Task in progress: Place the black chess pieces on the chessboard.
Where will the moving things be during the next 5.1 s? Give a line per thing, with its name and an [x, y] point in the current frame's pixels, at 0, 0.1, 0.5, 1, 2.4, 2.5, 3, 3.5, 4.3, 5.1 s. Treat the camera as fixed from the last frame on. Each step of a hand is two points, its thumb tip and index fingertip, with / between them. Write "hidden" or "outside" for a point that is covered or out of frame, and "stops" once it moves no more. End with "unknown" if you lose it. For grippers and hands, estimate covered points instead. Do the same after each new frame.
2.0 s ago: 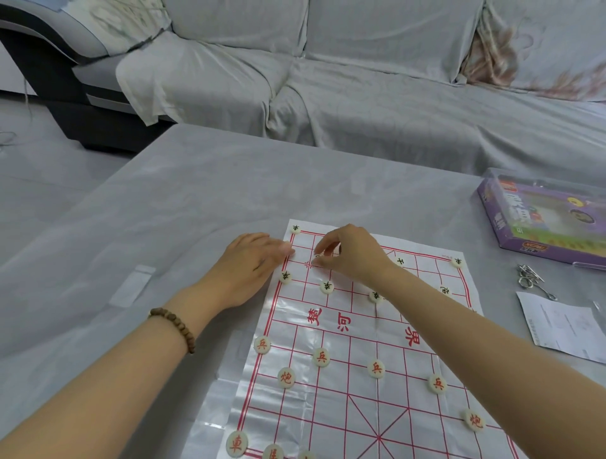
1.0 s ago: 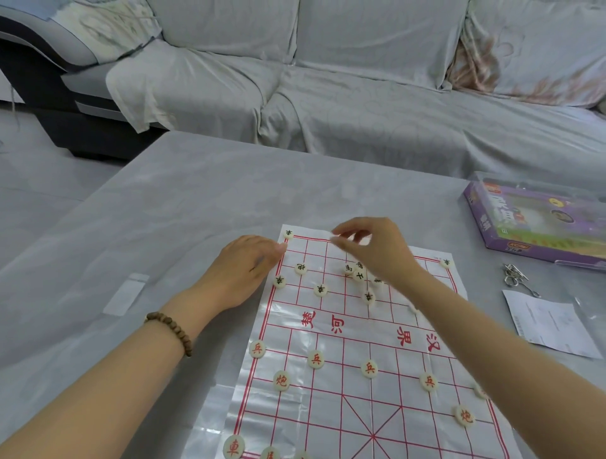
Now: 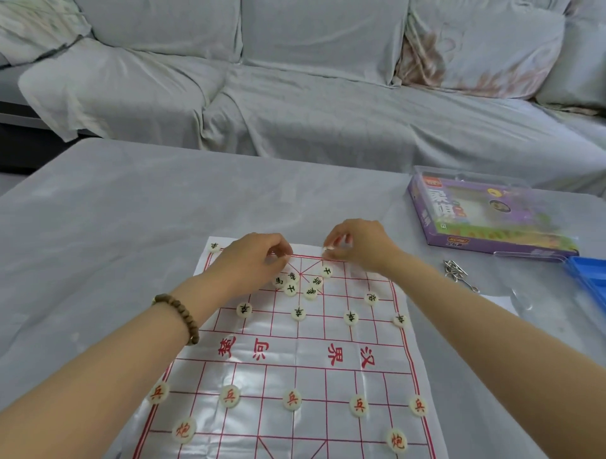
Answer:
black horse chess piece: [329, 252] [346, 252] [360, 260] [367, 261] stops
black horse chess piece: hidden hidden hidden hidden [250, 258] [253, 257] [245, 251] [238, 248] stops
left hand: [288, 253]/[294, 252] [297, 254]/[304, 253] [331, 248]/[329, 255] [331, 252]/[318, 262] [252, 239]/[236, 232] [222, 229]/[217, 227] [212, 245]/[215, 232] [215, 253]/[213, 230] [202, 241]/[205, 220] [298, 294]/[300, 280]
right hand: [321, 253]/[324, 247] [339, 253]/[345, 248] [356, 265]/[356, 256] [363, 266]/[362, 255] [268, 261]/[267, 253] [249, 256]/[258, 247] [239, 256]/[243, 241] [231, 250]/[238, 242] [312, 226]/[308, 223] [317, 289]/[311, 275]

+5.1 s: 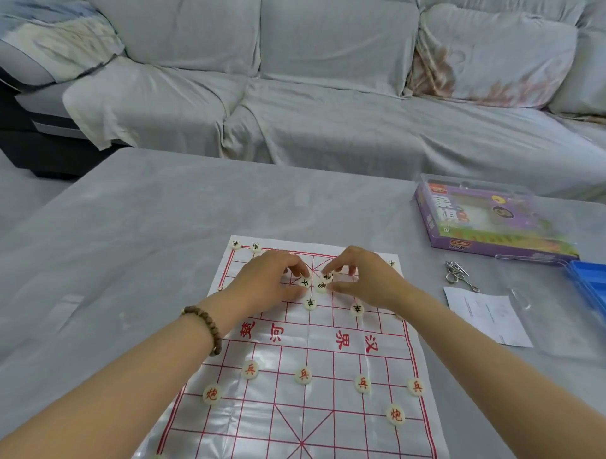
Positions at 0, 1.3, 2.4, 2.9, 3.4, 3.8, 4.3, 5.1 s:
black elephant chess piece: [328, 276] [292, 251] [277, 250] stops
black elephant chess piece: [304, 273] [245, 235] [348, 253] [353, 258] stops
black general chess piece: [321, 286] [321, 286] [321, 286] [321, 286] [321, 286] [321, 286] [327, 277] [333, 294]
left hand: [308, 287]/[311, 275] [249, 235]/[249, 227] [355, 254]/[353, 249] [360, 260]/[359, 253] [349, 250]/[347, 237] [308, 264]/[304, 252] [310, 304]/[308, 269] [316, 303]/[316, 289]
right hand: [326, 283]/[320, 271] [287, 254]/[288, 246] [384, 249]/[381, 238] [380, 252]/[376, 242] [381, 253]/[377, 243] [345, 259]/[341, 251] [329, 283]/[324, 266] [332, 296]/[329, 284]

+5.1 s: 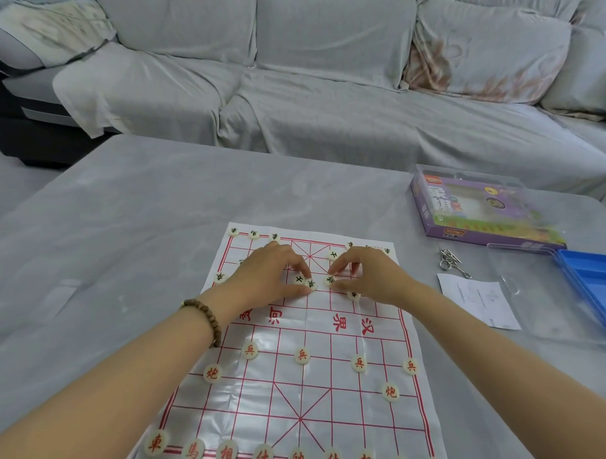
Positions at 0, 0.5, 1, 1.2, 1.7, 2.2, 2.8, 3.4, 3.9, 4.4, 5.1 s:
black advisor chess piece: [299, 278] [299, 278] [299, 278] [299, 278] [294, 267] [291, 237] stops
black general chess piece: [330, 280] [330, 279] [331, 278] [331, 279] [330, 277] [312, 240] [310, 242] [310, 241] [311, 241] [311, 241] [305, 217]
black advisor chess piece: [333, 256] [333, 256] [333, 256] [333, 256] [333, 256] [333, 256] [334, 256] [330, 250] [332, 245] stops
left hand: [314, 287]/[314, 274] [315, 291]/[314, 274] [314, 291]/[316, 275] [309, 290]/[310, 269] [301, 271]/[300, 259] [298, 237]/[293, 226] [300, 238]/[295, 228] [317, 245]/[317, 229] [319, 242]/[317, 231] [318, 242]/[315, 230] [238, 212]/[242, 223]
right hand: [330, 281]/[326, 270] [325, 281]/[324, 271] [326, 281]/[325, 271] [325, 281]/[325, 268] [323, 281]/[323, 267] [308, 243]/[307, 229] [333, 249]/[333, 240] [321, 251]/[328, 236] [328, 243]/[329, 235] [326, 244]/[328, 234] [378, 237]/[381, 241]

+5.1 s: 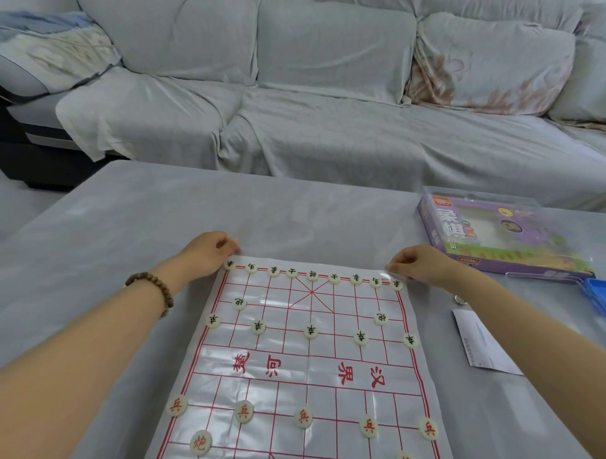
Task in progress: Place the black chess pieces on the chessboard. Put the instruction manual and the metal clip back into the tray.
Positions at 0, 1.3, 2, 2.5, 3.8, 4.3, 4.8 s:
blue tray with clear hinged lid: [597, 294] [597, 294] [597, 294] [597, 294] outside outside outside
left hand: [234, 242]/[239, 253] [235, 242]/[211, 239] [221, 218]/[204, 224] [266, 231]/[260, 238] [552, 401]/[511, 343] outside/[559, 335] [564, 444]/[501, 375]
right hand: [385, 267]/[388, 271] [376, 261]/[376, 264] [369, 237]/[371, 237] [425, 274]/[423, 273] outside outside outside

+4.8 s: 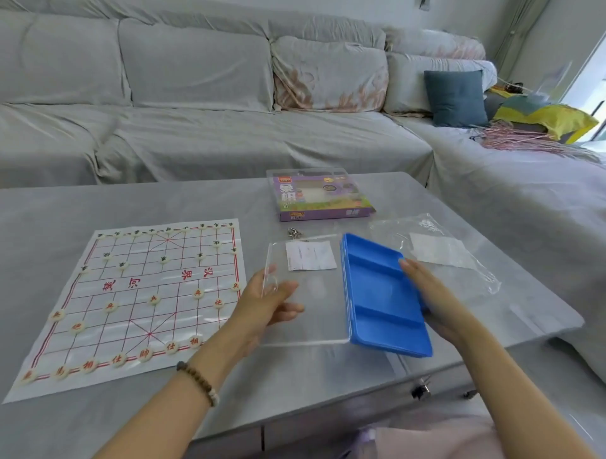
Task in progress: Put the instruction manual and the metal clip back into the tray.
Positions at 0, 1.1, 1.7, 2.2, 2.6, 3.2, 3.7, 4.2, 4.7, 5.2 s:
blue tray with clear hinged lid: [383, 294] [390, 331] [390, 331] [390, 331] [390, 331] [390, 331] [390, 331] [390, 331] [374, 298] [366, 287]
white paper instruction manual: [311, 256] [313, 255] [387, 306] [387, 326] [387, 325] [387, 325] [387, 325] [387, 325] [373, 295] [363, 285]
metal wire clip puzzle: [294, 233] [294, 233] [294, 233] [294, 233] [294, 233] [308, 242] [361, 295] [399, 363] [376, 327] [366, 312]
left hand: [295, 280]/[280, 263] [308, 256]/[303, 257] [364, 284]/[365, 281] [363, 295]/[360, 281] [313, 250]/[296, 228] [314, 241]/[302, 242] [389, 297]/[377, 301] [413, 365]/[409, 334] [379, 336]/[375, 290] [309, 269]/[275, 250]
right hand: [397, 262]/[386, 263] [328, 254]/[331, 254] [400, 301]/[403, 292] [396, 309]/[399, 289] [355, 264]/[356, 253] [363, 253]/[361, 248] [413, 265]/[408, 263] [432, 282]/[424, 279] [413, 284]/[409, 282] [394, 283]/[400, 274]

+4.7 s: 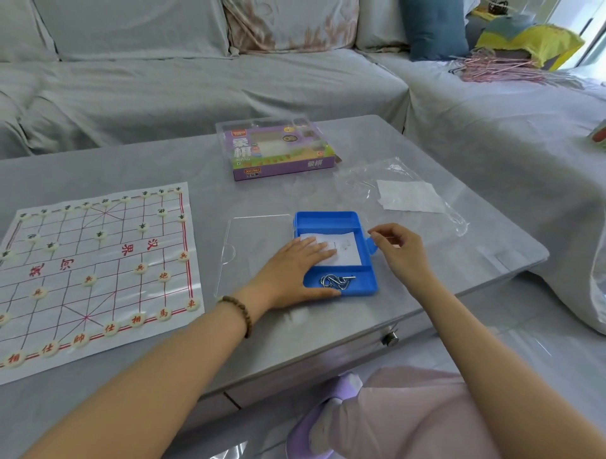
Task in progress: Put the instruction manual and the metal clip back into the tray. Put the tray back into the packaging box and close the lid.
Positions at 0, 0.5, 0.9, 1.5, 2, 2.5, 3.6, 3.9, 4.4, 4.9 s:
blue tray with clear hinged lid: [333, 253] [326, 242] [324, 243] [324, 243] [298, 230] [281, 232] [326, 176] [326, 166] [335, 204] [303, 232]
white paper instruction manual: [331, 250] [324, 240] [322, 239] [322, 239] [296, 227] [278, 229] [327, 172] [325, 162] [330, 201] [298, 227]
metal wire clip puzzle: [335, 282] [326, 268] [323, 267] [321, 269] [291, 268] [271, 270] [333, 204] [333, 204] [358, 240] [307, 264]
clear plastic packaging insert: [272, 140] [272, 140] [272, 140] [272, 140] [272, 140] [272, 140] [258, 138] [214, 139] [296, 276] [316, 270]
left hand: [338, 291]/[334, 245] [263, 228]/[226, 212] [222, 171]/[228, 177] [327, 248]/[295, 210] [293, 222]/[273, 201] [274, 224]/[255, 200] [228, 154]/[229, 157] [199, 133]/[202, 141] [251, 184]/[249, 201] [252, 190]/[269, 207]
right hand: [374, 234]/[369, 232] [356, 234]/[363, 224] [367, 229]/[361, 226] [355, 226]/[347, 238] [326, 219]/[317, 220] [308, 209]/[296, 221] [353, 169]/[344, 172] [355, 157]/[343, 163] [360, 182]/[351, 190] [322, 205]/[323, 205]

